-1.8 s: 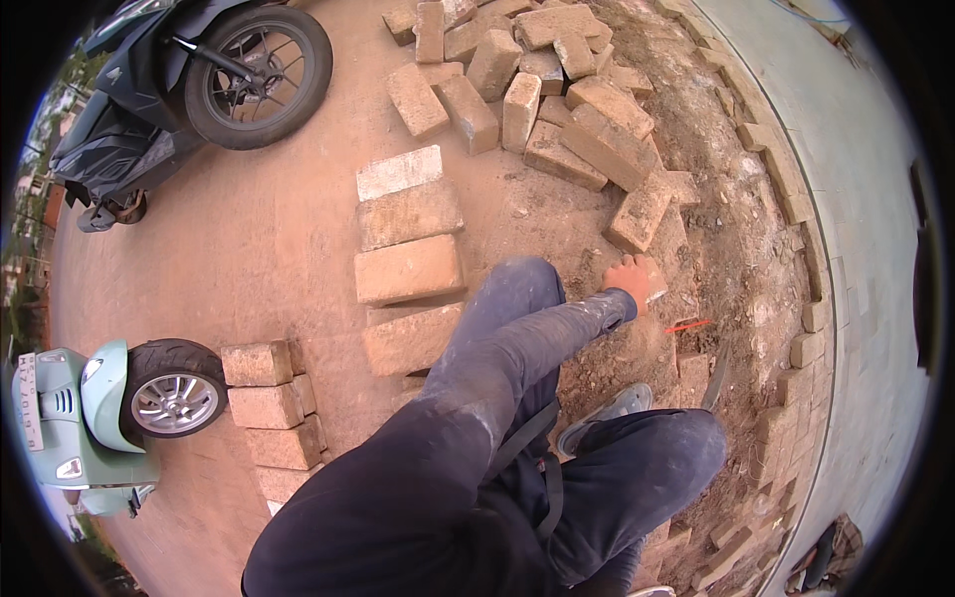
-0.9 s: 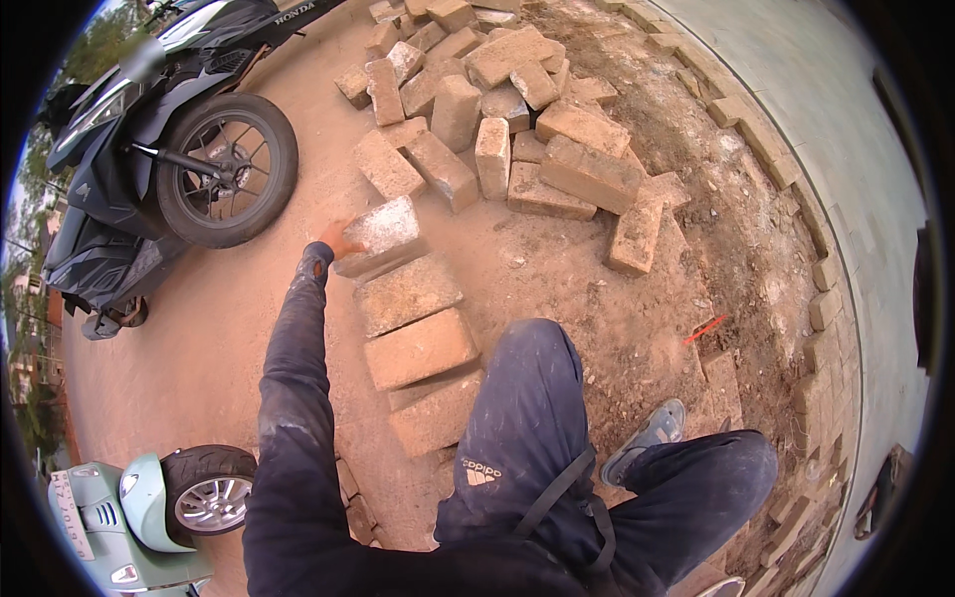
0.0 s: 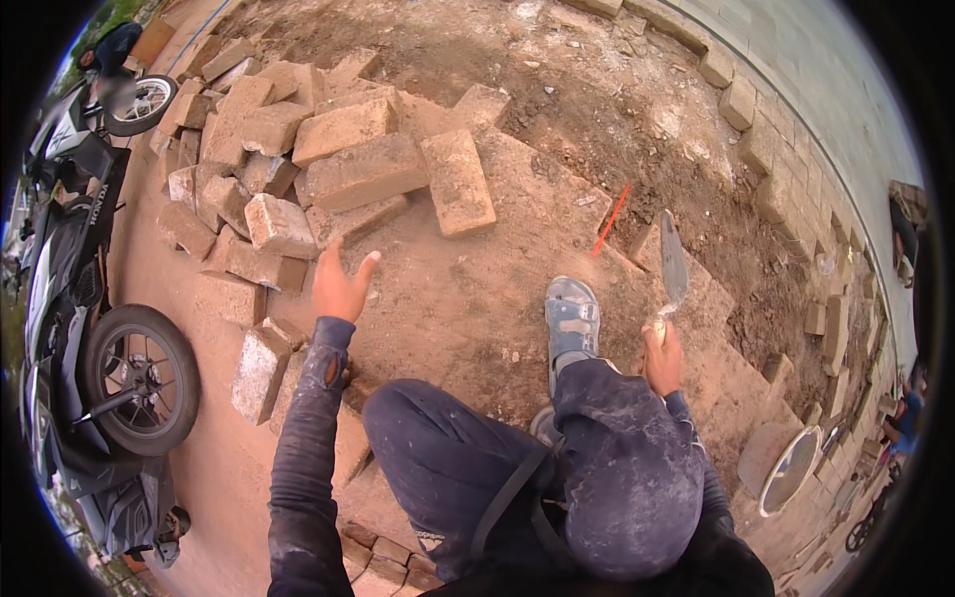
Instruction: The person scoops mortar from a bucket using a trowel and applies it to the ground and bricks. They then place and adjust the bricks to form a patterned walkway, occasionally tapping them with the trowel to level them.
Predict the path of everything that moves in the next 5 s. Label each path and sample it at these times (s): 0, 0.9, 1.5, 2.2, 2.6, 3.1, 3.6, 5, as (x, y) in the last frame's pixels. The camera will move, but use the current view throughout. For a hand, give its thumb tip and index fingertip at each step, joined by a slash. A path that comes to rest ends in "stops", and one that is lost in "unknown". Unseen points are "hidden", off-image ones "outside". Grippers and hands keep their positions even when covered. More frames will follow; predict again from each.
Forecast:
steel trowel with wooden handle: (673, 269) (567, 223) (514, 223) (525, 237) (547, 157) (563, 210) (537, 269) (449, 266)
tan paving brick: (458, 182) (455, 250) (461, 258) (486, 246) (460, 261) (438, 246) (406, 267) (423, 293)
left hand: (366, 260)/(319, 242) (457, 230)/(404, 209) (479, 280)/(430, 243) (490, 276)/(446, 235) (470, 289)/(415, 259) (447, 260)/(397, 245) (408, 277)/(360, 265) (414, 276)/(366, 285)
right hand: (641, 326)/(642, 332) (567, 303)/(574, 295) (540, 308)/(550, 292) (548, 311)/(555, 292) (584, 215)/(587, 194) (612, 257)/(607, 240) (594, 288)/(589, 276) (505, 339)/(504, 316)

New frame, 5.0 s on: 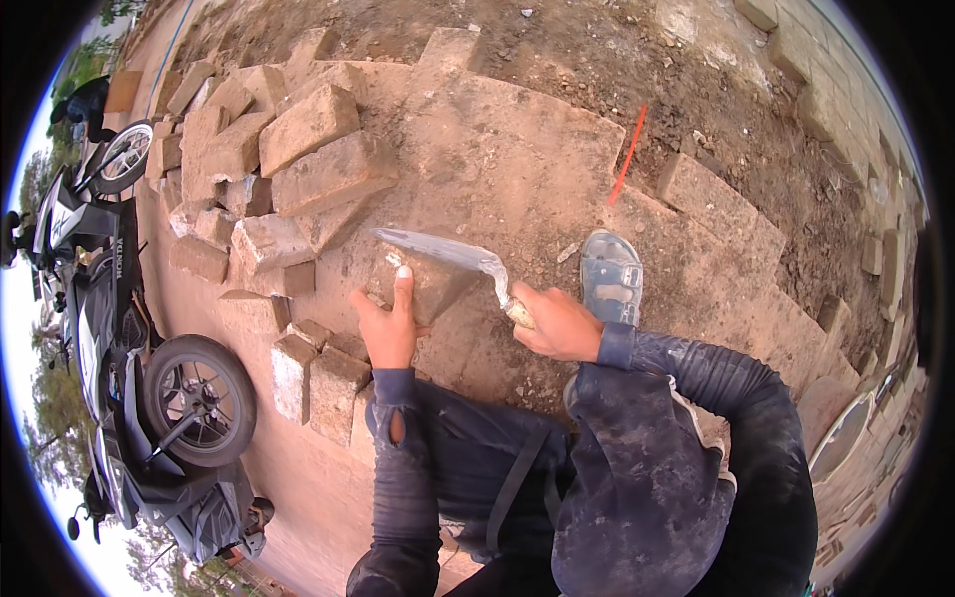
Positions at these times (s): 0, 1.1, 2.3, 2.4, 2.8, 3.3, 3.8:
steel trowel with wooden handle: (445, 249) (477, 186) (457, 191) (466, 151) (454, 216) (488, 209) (549, 181)
tan paving brick: (422, 282) (384, 247) (410, 237) (399, 231) (428, 267) (446, 252) (337, 323)
left hand: (404, 271)/(367, 282) (473, 260)/(376, 225) (480, 248)/(399, 215) (477, 242)/(386, 223) (477, 279)/(394, 283) (467, 285)/(393, 276) (428, 272)/(365, 244)
right hand: (517, 321)/(515, 294) (525, 270)/(538, 252) (528, 254)/(547, 234) (525, 222)/(546, 207) (503, 282)/(525, 270) (517, 272)/(532, 264) (575, 257)/(578, 264)

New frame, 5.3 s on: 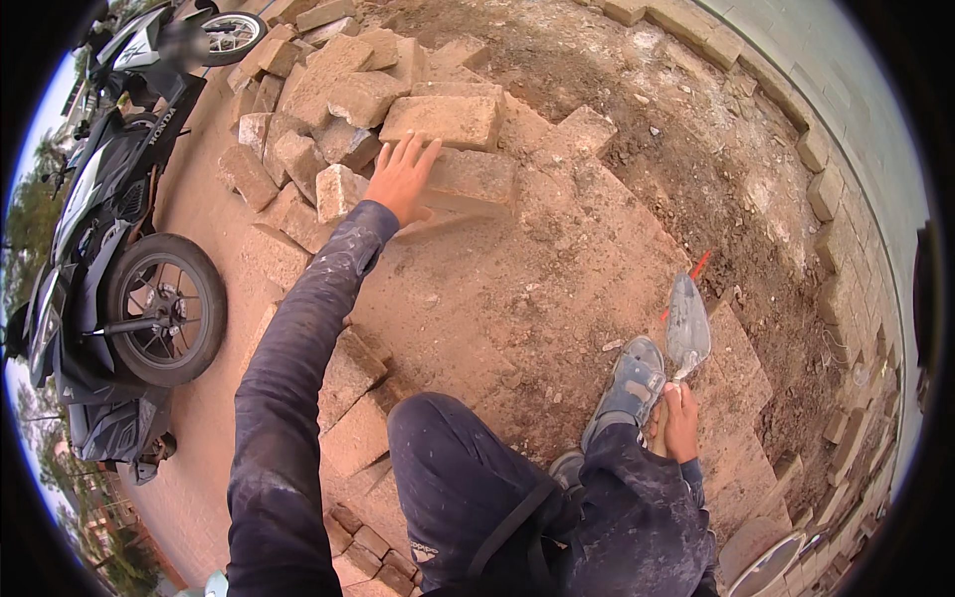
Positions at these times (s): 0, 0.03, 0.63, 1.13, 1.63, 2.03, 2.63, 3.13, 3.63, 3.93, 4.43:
steel trowel with wooden handle: (686, 328) (687, 328) (687, 317) (592, 239) (575, 250) (586, 235) (580, 238) (584, 222) (562, 232) (564, 245) (524, 293)
tan paving brick: (460, 179) (457, 178) (531, 229) (540, 234) (541, 232) (521, 230) (540, 230) (523, 233) (529, 232) (522, 230) (518, 233)
left hand: (420, 215)/(433, 144) (416, 211)/(434, 142) (528, 255)/(551, 194) (523, 261)/(520, 191) (527, 254)/(522, 180) (525, 211)/(475, 185) (528, 251)/(523, 184) (522, 254)/(497, 196) (530, 252)/(495, 198) (524, 259)/(484, 203) (471, 238)/(481, 229)
right hand: (670, 384)/(665, 398) (669, 384)/(665, 398) (669, 372)/(662, 384) (586, 321)/(592, 323) (567, 297)/(571, 308) (579, 307)/(583, 307) (573, 286)/(578, 293) (568, 306)/(573, 304) (561, 287)/(566, 287) (562, 298)/(566, 300) (582, 333)/(589, 319)

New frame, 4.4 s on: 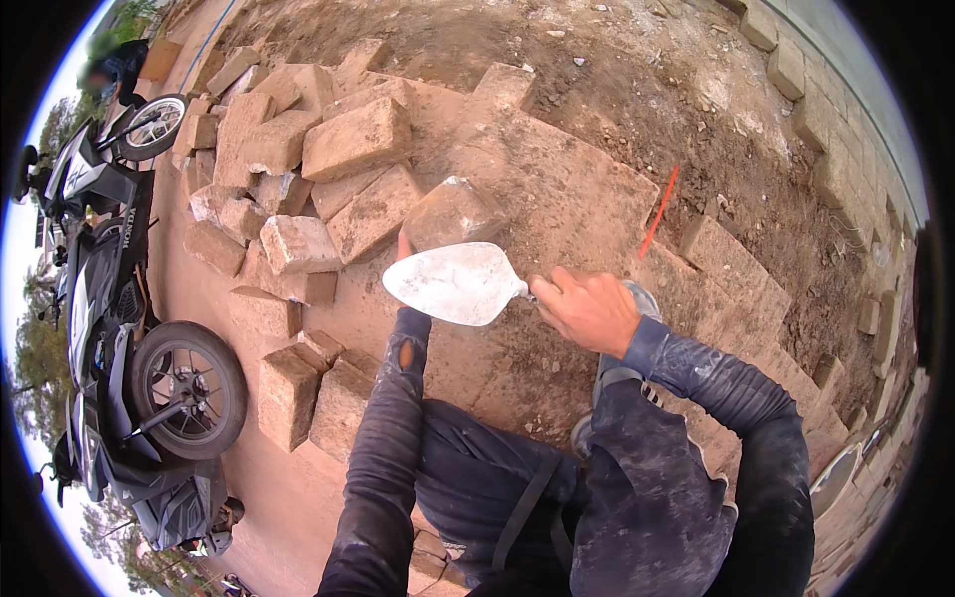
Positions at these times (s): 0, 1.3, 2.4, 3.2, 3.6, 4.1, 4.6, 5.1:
steel trowel with wooden handle: (458, 284) (541, 180) (491, 238) (594, 260) (608, 238) (676, 239) (631, 138) (493, 124)
tan paving brick: (452, 216) (449, 223) (402, 268) (306, 447) (323, 428) (309, 444) (318, 440) hidden
left hand: (403, 240)/(414, 225) (442, 258)/(406, 198) (405, 315)/(355, 286) (298, 473)/(276, 465) (303, 437)/(285, 449) (335, 394)/(289, 386) (329, 409)/(289, 399) (379, 249)/(336, 210)
right hand: (534, 305)/(536, 288) (550, 260)/(561, 244) (519, 286)/(526, 284) (615, 321)/(619, 321) (625, 318)/(628, 314) (686, 349)/(693, 340) (652, 219)/(662, 210) (525, 189)/(533, 187)

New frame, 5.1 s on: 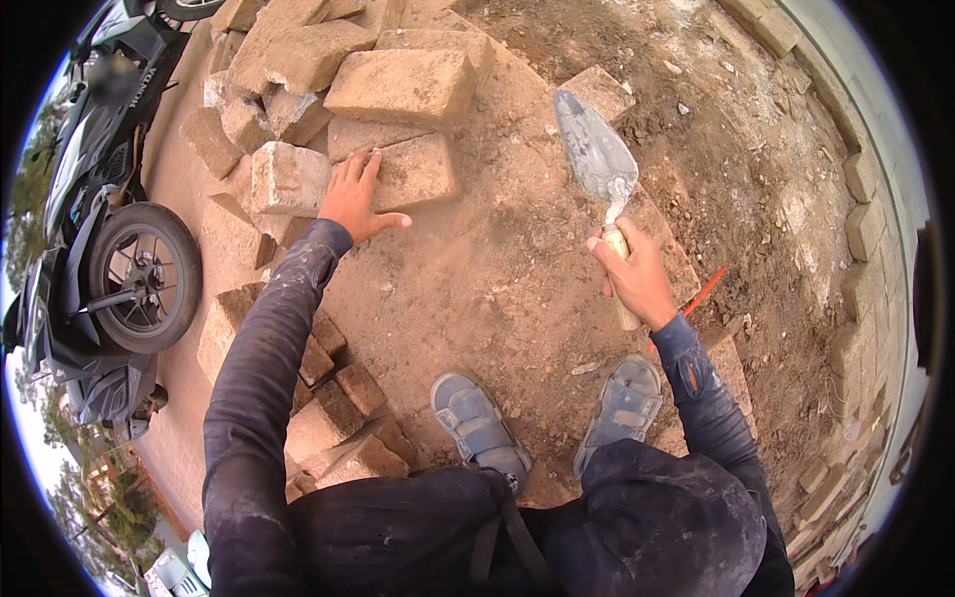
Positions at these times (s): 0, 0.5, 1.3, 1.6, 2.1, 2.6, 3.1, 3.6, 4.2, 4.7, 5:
steel trowel with wooden handle: (597, 152) (642, 168) (639, 177) (635, 197) (578, 218) (495, 219) (537, 205) (514, 180) (506, 190) (513, 204) (495, 195)
tan paving brick: (406, 173) (418, 169) (418, 226) (447, 222) (475, 311) (484, 222) (492, 209) (464, 210) (440, 220) (465, 219) (446, 228)
left hand: (410, 217)/(381, 154) (466, 200)/(433, 133) (406, 166)/(356, 171) (434, 199)/(382, 175) (456, 358)/(451, 271) (461, 269)/(433, 186) (468, 257)/(441, 171) (444, 260)/(402, 181) (409, 214)/(358, 205) (440, 265)/(401, 159) (425, 272)/(385, 181)
right hand: (595, 241)/(603, 240) (624, 246)/(628, 252) (623, 266)/(628, 270) (618, 290)/(625, 289) (578, 310)/(586, 303) (537, 323)/(547, 307) (544, 277)/(556, 277) (540, 280)/(554, 271) (529, 295)/(540, 284) (506, 268)/(520, 267) (504, 297)/(518, 287)

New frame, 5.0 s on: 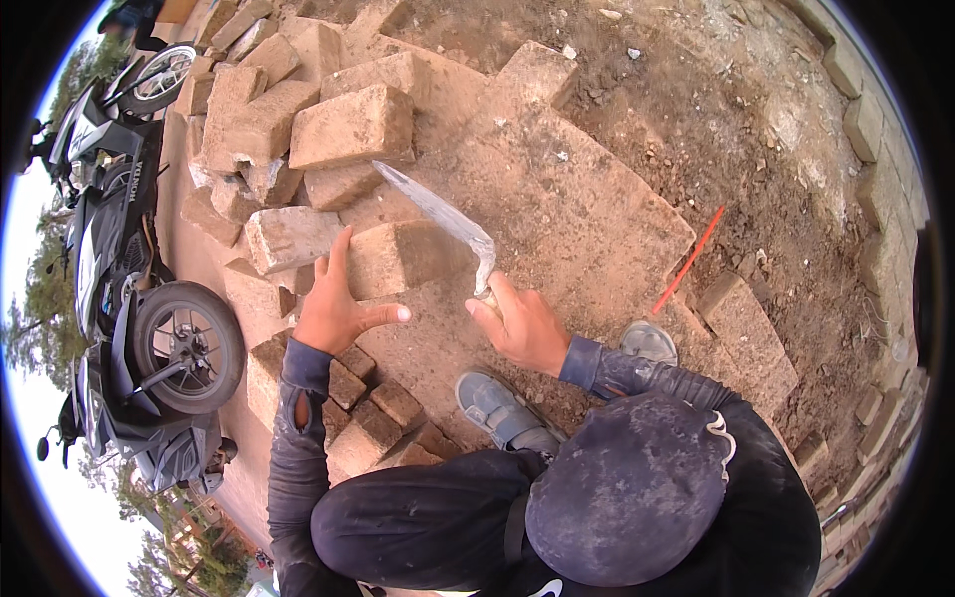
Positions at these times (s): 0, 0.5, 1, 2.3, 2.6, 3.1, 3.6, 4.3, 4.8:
steel trowel with wooden handle: (442, 212) (413, 255) (458, 234) (428, 212) (424, 259) (381, 164) (516, 147) (372, 252) (459, 205)
tan paving brick: (404, 257) (400, 268) (402, 268) (380, 238) (372, 226) (381, 221) (390, 236) (362, 409) (335, 359)
left hand: (401, 299)/(345, 229) (402, 303)/(345, 272) (403, 313)/(344, 268) (405, 295)/(324, 251) (417, 273)/(334, 226) (422, 257)/(338, 211) (414, 263)/(371, 183) (377, 448)/(318, 402) (337, 389)/(284, 350)
right hand: (473, 304)/(489, 290) (468, 336)/(485, 315) (498, 294)/(512, 280) (498, 278)/(513, 259) (514, 256)/(522, 238) (472, 205)/(483, 179) (576, 226)/(598, 207) (420, 247)/(419, 234) (529, 206)/(531, 185)

